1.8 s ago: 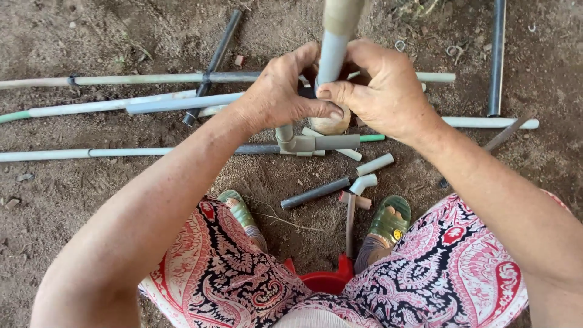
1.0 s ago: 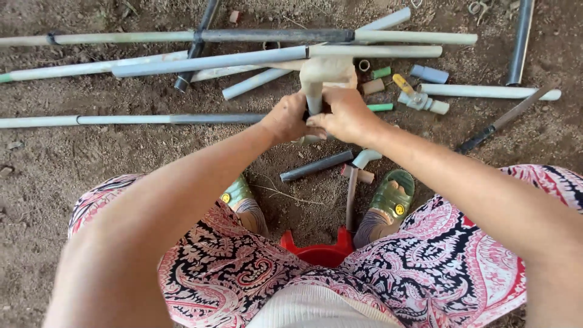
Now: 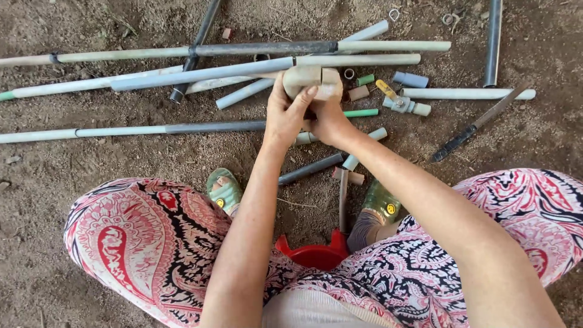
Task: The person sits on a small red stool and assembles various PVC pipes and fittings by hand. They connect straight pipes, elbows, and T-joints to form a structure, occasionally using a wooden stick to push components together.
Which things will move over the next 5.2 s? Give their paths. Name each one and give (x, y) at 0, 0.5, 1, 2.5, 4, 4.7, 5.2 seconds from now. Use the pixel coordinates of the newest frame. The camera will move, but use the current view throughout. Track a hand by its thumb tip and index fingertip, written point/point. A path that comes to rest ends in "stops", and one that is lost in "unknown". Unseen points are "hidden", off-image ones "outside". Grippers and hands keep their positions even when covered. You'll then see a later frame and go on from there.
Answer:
bent pipe with beige and blue elbows: (302, 84) (301, 83) (304, 83) (340, 85) (381, 126) stops
short light gray pipe sleeve: (373, 138) (373, 138) (373, 138) (358, 81) (318, 120) (311, 123) (314, 117)
left hand: (315, 84)/(306, 77) (319, 88)/(313, 82) (320, 89)/(311, 78) (300, 135)/(302, 116) (298, 135)/(300, 114) (297, 136)/(298, 116) (300, 130)/(293, 112)
right hand: (303, 118)/(304, 122) (326, 121)/(318, 107) (369, 146)/(365, 135) (335, 102)/(339, 91) (332, 131)/(321, 114) (317, 131)/(306, 111) (370, 135)/(368, 147)

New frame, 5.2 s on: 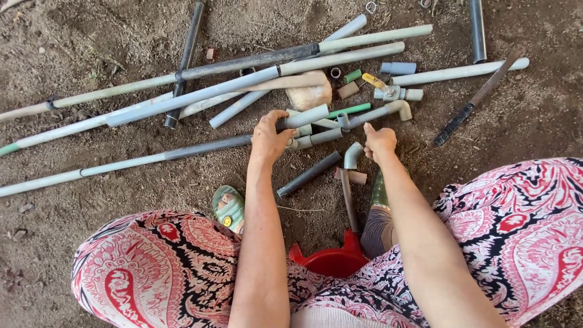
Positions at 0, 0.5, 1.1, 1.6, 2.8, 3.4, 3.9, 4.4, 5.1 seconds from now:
bent pipe with beige and blue elbows: (373, 115) (383, 114) (391, 105) (362, 41) (365, 54) (370, 119) (384, 131) stops
pale blue angled elbow fitting: (352, 155) (352, 155) (352, 155) (352, 155) (352, 155) (352, 155) (352, 155) (354, 155) (352, 98)
right hand: (368, 125)/(368, 138) (364, 115)/(369, 124) (360, 105)/(364, 111) (343, 72)/(347, 57) (339, 86)/(347, 77) (363, 135)/(371, 129) (346, 138)/(356, 131) (343, 142)/(356, 135) (357, 80)/(363, 80)

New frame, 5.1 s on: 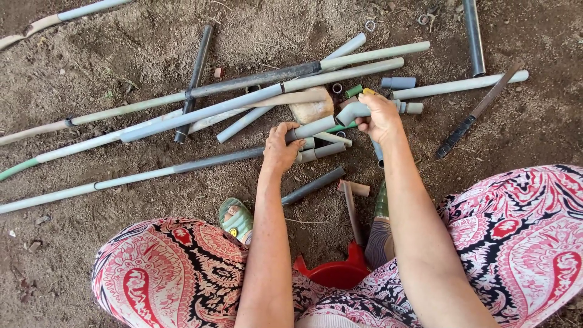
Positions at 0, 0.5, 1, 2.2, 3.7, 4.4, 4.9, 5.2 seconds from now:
pale blue angled elbow fitting: (353, 112) (347, 107) (349, 111) (344, 112) (354, 109) (353, 132) stops
valve with yellow handle: (404, 108) (404, 108) (404, 108) (404, 108) (404, 108) (404, 108) (412, 105) (399, 123)
right hand: (358, 97)/(364, 97) (352, 107)/(354, 93) (350, 107)/(356, 99) (345, 108)/(354, 102) (354, 104)/(362, 110) (363, 124)/(370, 121) (375, 112)/(384, 90) (370, 120)/(372, 113)

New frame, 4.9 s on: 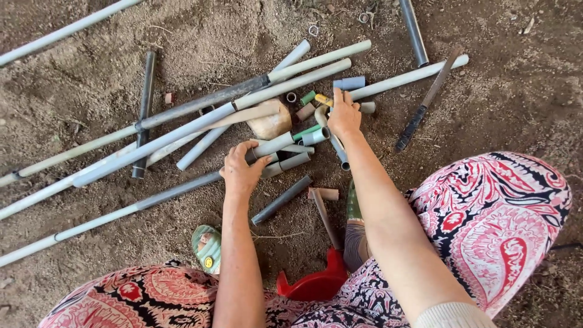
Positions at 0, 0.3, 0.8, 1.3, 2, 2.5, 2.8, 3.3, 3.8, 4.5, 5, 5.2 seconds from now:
branched gray pipe assembly with dark joint: (271, 169) (272, 168) (263, 166) (185, 151) (171, 152) (197, 161) (202, 162) (146, 166) (159, 149) (175, 138) (178, 144) (175, 146)
short light gray pipe sleeve: (273, 145) (275, 144) (269, 123) (155, 83) (183, 124) (214, 127) (220, 123) (174, 114) (184, 90) (170, 88) (179, 87) (178, 87)
valve with yellow handle: (357, 107) (354, 123) (349, 123) stops
long gray pipe with brown end: (294, 84) (294, 84) (294, 84) (294, 84) (295, 78) (299, 80) (306, 83) (308, 54) outside outside outside outside
left hand: (272, 160)/(257, 146) (271, 159)/(257, 143) (263, 145)/(252, 127) (165, 128)/(131, 86) (158, 147)/(170, 124) (193, 153)/(194, 128) (196, 144)/(200, 120) (159, 142)/(163, 113) (172, 120)/(172, 90) (164, 118)/(160, 86) stops
right hand: (333, 114)/(338, 91) (331, 122)/(332, 114) (359, 18)/(364, 18) (292, 20)/(300, 15) (270, 93)/(263, 102) (265, 108)/(261, 95) (266, 111)/(262, 101) (274, 87)/(263, 86) (332, 43)/(316, 37) (307, 32)/(267, 15) (302, 31)/(259, 17) (298, 32)/(257, 21)

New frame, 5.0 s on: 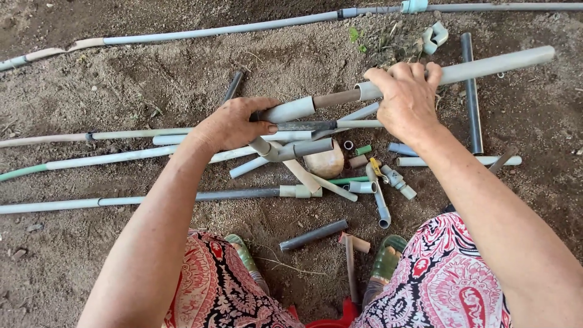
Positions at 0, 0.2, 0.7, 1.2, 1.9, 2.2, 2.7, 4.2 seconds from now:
branched gray pipe assembly with dark joint: (271, 152) (269, 153) (263, 157) (243, 152) (252, 159) (251, 159) (239, 157) (265, 164)
short light gray pipe sleeve: (291, 110) (289, 111) (287, 114) (271, 99) (277, 113) (274, 109) (257, 116) (295, 132)
long gray pipe with brown end: (450, 74) (448, 71) (451, 73) (444, 75) (418, 109) (414, 133) (456, 103) (419, 126)
left hand: (276, 130)/(279, 105) (274, 131)/(278, 106) (269, 135)/(277, 110) (274, 135)/(257, 111) (266, 139)/(264, 121) (263, 136)/(261, 118) (250, 147)/(247, 125) (285, 159)/(288, 129)
right hand: (393, 97)/(364, 78) (390, 98)/(361, 81) (381, 98)/(362, 88) (383, 112)/(349, 99) (355, 128)/(313, 110) (345, 133)/(309, 115) (379, 112)/(340, 101) (349, 138)/(326, 125)

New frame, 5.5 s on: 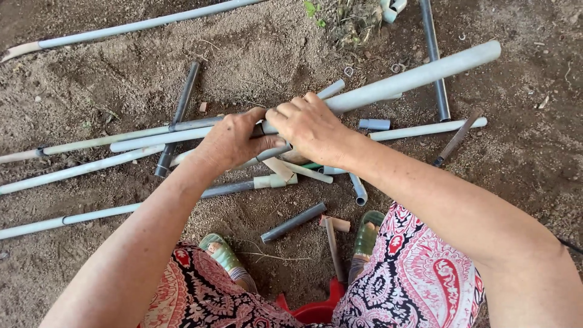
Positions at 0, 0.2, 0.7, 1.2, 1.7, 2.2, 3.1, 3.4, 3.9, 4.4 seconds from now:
branched gray pipe assembly with dark joint: (251, 159) (240, 163) (176, 137) (140, 132) (118, 144) (150, 170) (189, 180) (194, 179) (247, 166) (250, 144)
long gray pipe with brown end: (387, 87) (380, 82) (250, 42) (268, 38) (240, 48) (263, 20) (248, 44) (256, 42) (276, 56) (269, 77)
long light blue pipe: (178, 136) (178, 136) (178, 136) (178, 136) (198, 140) (388, 2) (317, 97) (282, 130) (306, 114) hidden
left hand: (279, 145)/(267, 123) (283, 132)/(270, 124) (217, 85)/(198, 85) (207, 99)/(182, 89) (193, 103)/(168, 95) (186, 107)/(178, 91) (199, 100)/(196, 94) (208, 99)/(207, 95) (252, 109)/(255, 104) (284, 154)/(269, 137)
right hand: (283, 129)/(273, 120) (284, 120)/(270, 115) (297, 87)/(290, 70) (275, 128)/(271, 125) (266, 140)/(260, 130) (410, 44)/(418, 35) (352, 113)/(344, 101) (298, 101)/(300, 77) (287, 23)/(291, 28) (261, 111)/(265, 95)

